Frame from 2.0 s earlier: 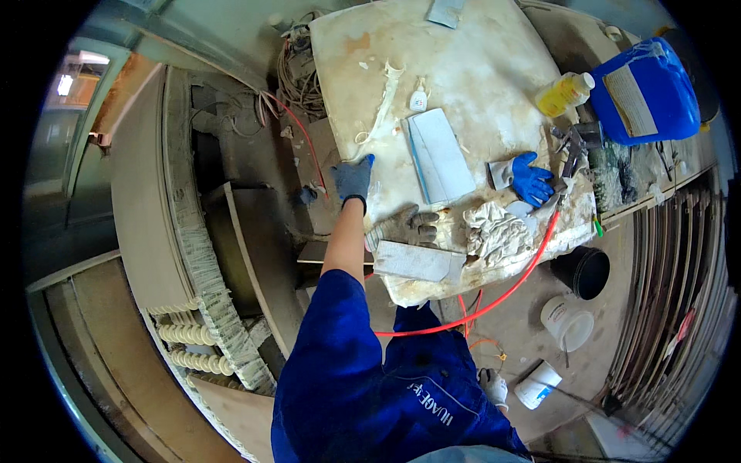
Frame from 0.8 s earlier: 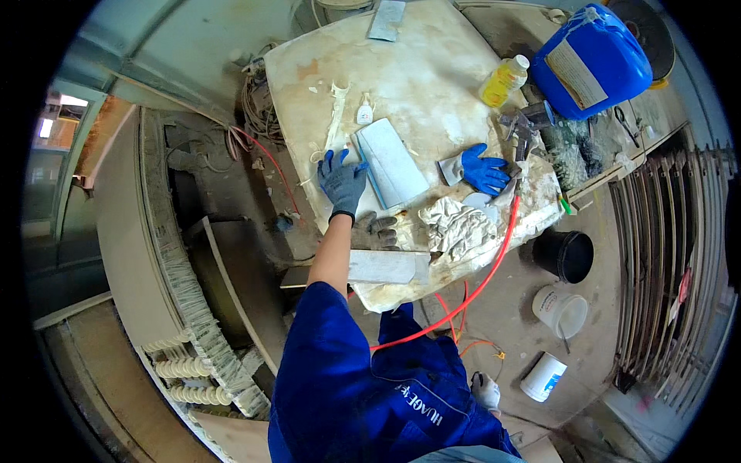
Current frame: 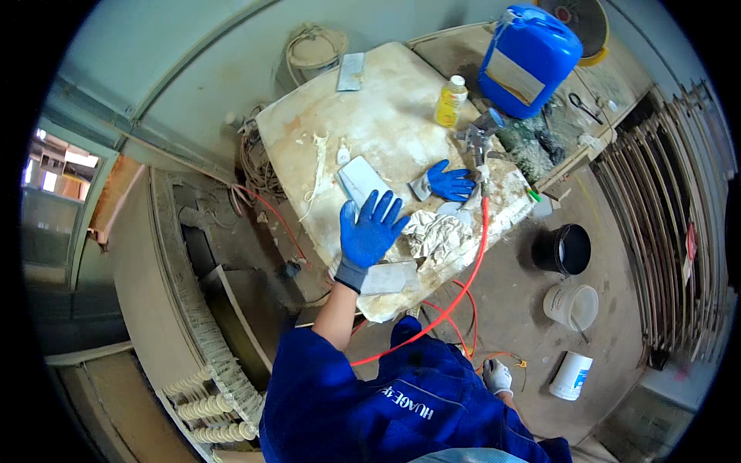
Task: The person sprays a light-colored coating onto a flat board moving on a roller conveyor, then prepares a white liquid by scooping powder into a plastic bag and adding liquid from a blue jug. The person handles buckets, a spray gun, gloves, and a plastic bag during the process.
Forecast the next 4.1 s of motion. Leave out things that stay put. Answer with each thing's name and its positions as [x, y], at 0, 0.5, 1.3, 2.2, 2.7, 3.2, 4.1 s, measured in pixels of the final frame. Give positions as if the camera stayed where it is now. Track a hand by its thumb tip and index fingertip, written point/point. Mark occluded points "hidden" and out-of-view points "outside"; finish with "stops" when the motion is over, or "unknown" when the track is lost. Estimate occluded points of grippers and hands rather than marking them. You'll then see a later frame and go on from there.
yellow air blow gun with orange hose: [522, 363] [522, 363] [522, 363] [540, 359] [554, 313] [574, 370] [640, 453]
left hand: [352, 204]/[383, 192] [494, 247]/[528, 257] [580, 292]/[585, 300] [573, 288]/[564, 300] [583, 355]/[575, 357] [611, 368]/[600, 379] [590, 267]/[587, 268]
right hand: [486, 361]/[489, 366] [504, 366]/[502, 370] [475, 437]/[473, 440] [553, 348]/[548, 349] [570, 377]/[563, 370] [600, 402]/[600, 401] [652, 415]/[649, 412]

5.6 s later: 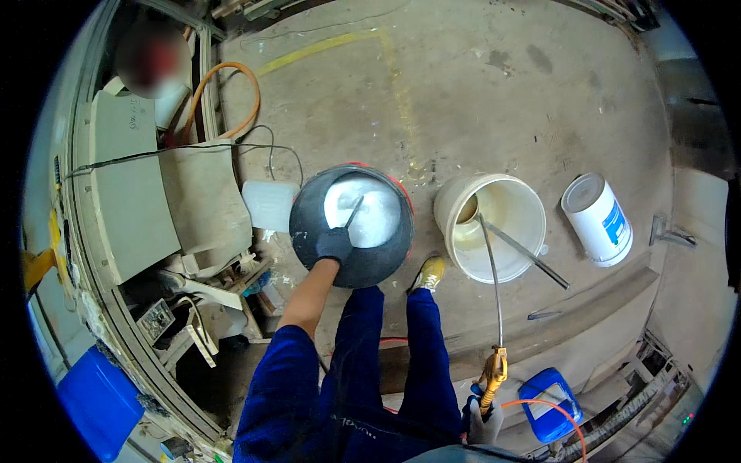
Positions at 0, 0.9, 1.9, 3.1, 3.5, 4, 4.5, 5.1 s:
yellow air blow gun with orange hose: [496, 370] [505, 370] [480, 376] [434, 318] [427, 320] [427, 318] [431, 323] [440, 329]
thin metal stirring rod: [353, 214] [367, 233] [360, 228] [341, 238] [348, 250] [318, 235] [342, 239] [342, 239]
translucent mesh filter bag: hidden hidden [378, 214] [368, 254] [364, 252] [365, 255] [371, 251] [368, 242]
left hand: [347, 239]/[346, 241] [355, 249]/[351, 244] [343, 242]/[341, 241] [330, 266]/[327, 269] [329, 262]/[325, 262] [300, 264]/[295, 262] [350, 254]/[348, 243] [346, 257]/[341, 244]
right hand: [471, 402]/[474, 395] [481, 402]/[482, 396] [466, 404]/[466, 410] [437, 345]/[445, 348] [429, 346]/[443, 348] [428, 343]/[441, 347] [431, 350]/[442, 355] [438, 362]/[436, 351]

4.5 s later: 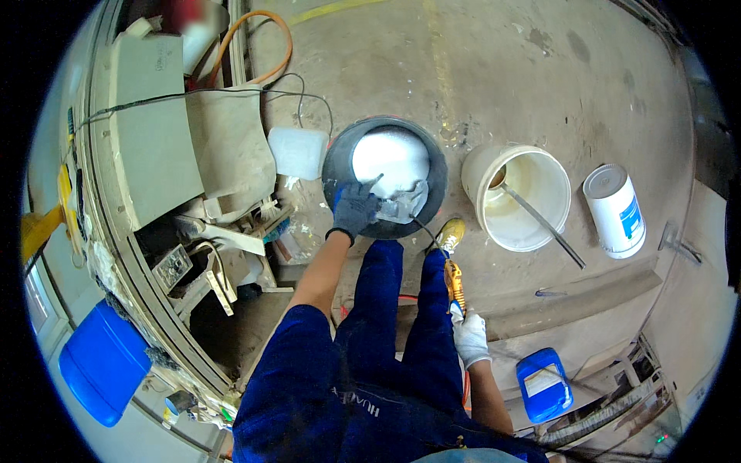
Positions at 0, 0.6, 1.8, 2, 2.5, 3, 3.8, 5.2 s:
yellow air blow gun with orange hose: [454, 281] [463, 288] [511, 187] [516, 185] [545, 181] [545, 180] [538, 195] [561, 220]
translucent mesh filter bag: [403, 204] [396, 197] [351, 11] [394, 10] outside [416, 12] [419, 4] [477, 21]
left hand: [377, 207]/[376, 195] [373, 209]/[369, 196] [375, 29]/[376, 20] [395, 32]/[393, 32] [441, 37]/[431, 32] [443, 37]/[433, 29] [463, 44]/[456, 33] [464, 76]/[459, 66]
right hand: [452, 308]/[461, 315] [458, 320]/[456, 309] [515, 219]/[478, 222] [519, 214]/[481, 212] [541, 209]/[515, 209] [547, 205]/[515, 209] [541, 223]/[515, 226] [558, 247]/[533, 250]

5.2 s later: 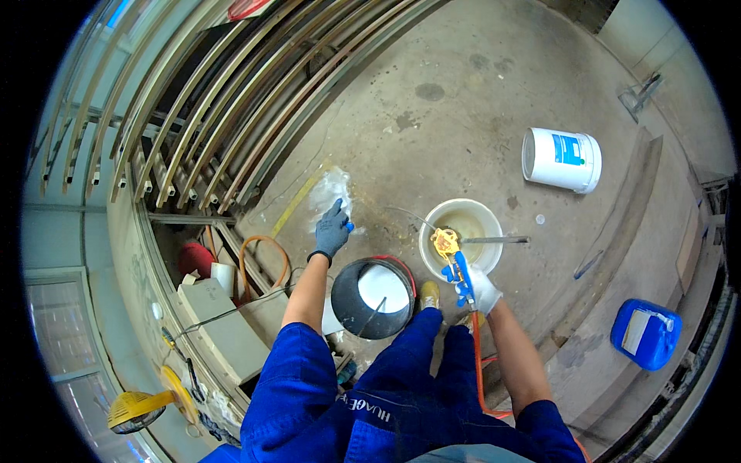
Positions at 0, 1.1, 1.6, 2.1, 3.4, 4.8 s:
yellow air blow gun with orange hose: [446, 244] [453, 259] [455, 275] [474, 269] [492, 288] [536, 273]
translucent mesh filter bag: [330, 192] [331, 215] [333, 213] [347, 203] [353, 205] [633, 362]
left hand: [348, 223]/[343, 220] [367, 227]/[362, 226] [373, 227]/[368, 227] [376, 224]/[370, 223] [373, 229]/[370, 224] [590, 245]/[595, 270]
right hand: [458, 259]/[446, 275] [466, 263]/[451, 280] [475, 271]/[460, 287] [483, 277]/[468, 295] [503, 298]/[484, 306] [660, 361]/[656, 350]

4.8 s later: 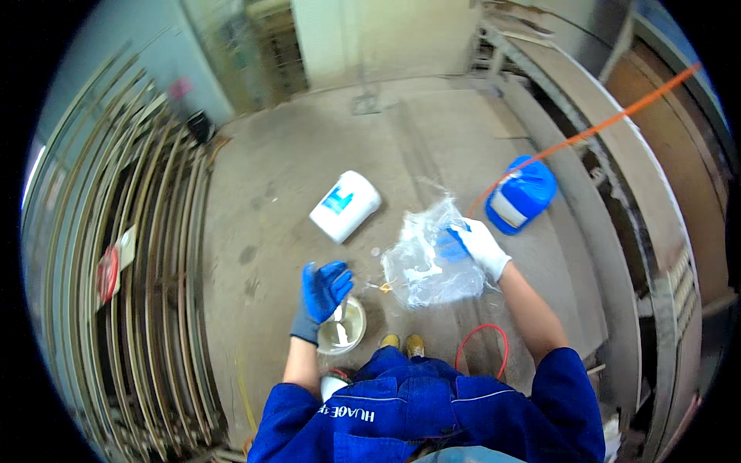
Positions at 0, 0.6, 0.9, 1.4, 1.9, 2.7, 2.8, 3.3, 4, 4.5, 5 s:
translucent mesh filter bag: [431, 257] [504, 302] [507, 326] [549, 351] [554, 377] [552, 381] [548, 371] [545, 370] [534, 364] [527, 377] [524, 398]
left hand: [311, 264]/[340, 264] [506, 243]/[519, 188] [524, 297]/[532, 294] [565, 320]/[568, 320] [573, 341]/[580, 340] [560, 366]/[573, 374] [559, 360]/[571, 369] [557, 359]/[590, 353] [541, 358]/[557, 354] [547, 374]/[549, 369] [546, 382]/[544, 377]
right hand: [449, 227]/[443, 228] [532, 277]/[518, 279] [551, 295]/[539, 308] [566, 374]/[567, 364] [565, 410]/[566, 399] [564, 391]/[578, 382] [561, 382]/[575, 370] [560, 366]/[578, 361] [553, 376]/[562, 366] [551, 392]/[554, 389] [553, 421]/[572, 453]

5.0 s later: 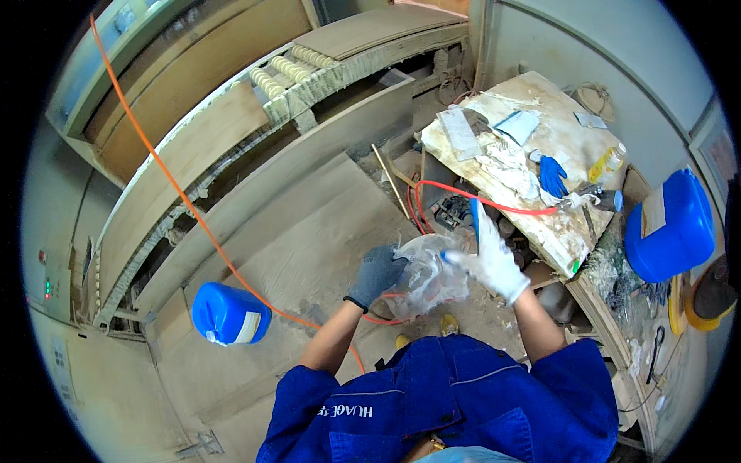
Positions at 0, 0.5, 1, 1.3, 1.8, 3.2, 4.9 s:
translucent mesh filter bag: [428, 275] [445, 271] [468, 278] [484, 282] [547, 294] [626, 214] [609, 206]
left hand: [405, 260]/[400, 260] [415, 258]/[410, 259] [447, 251]/[453, 257] [456, 250]/[467, 252] [534, 272]/[524, 274] [622, 198]/[610, 189] [603, 198]/[597, 197]
right hand: [447, 257]/[480, 200] [480, 259]/[485, 243] [496, 271]/[504, 257] [517, 281]/[537, 262] [598, 282]/[628, 279] [619, 210]/[626, 196] [607, 208]/[619, 193]

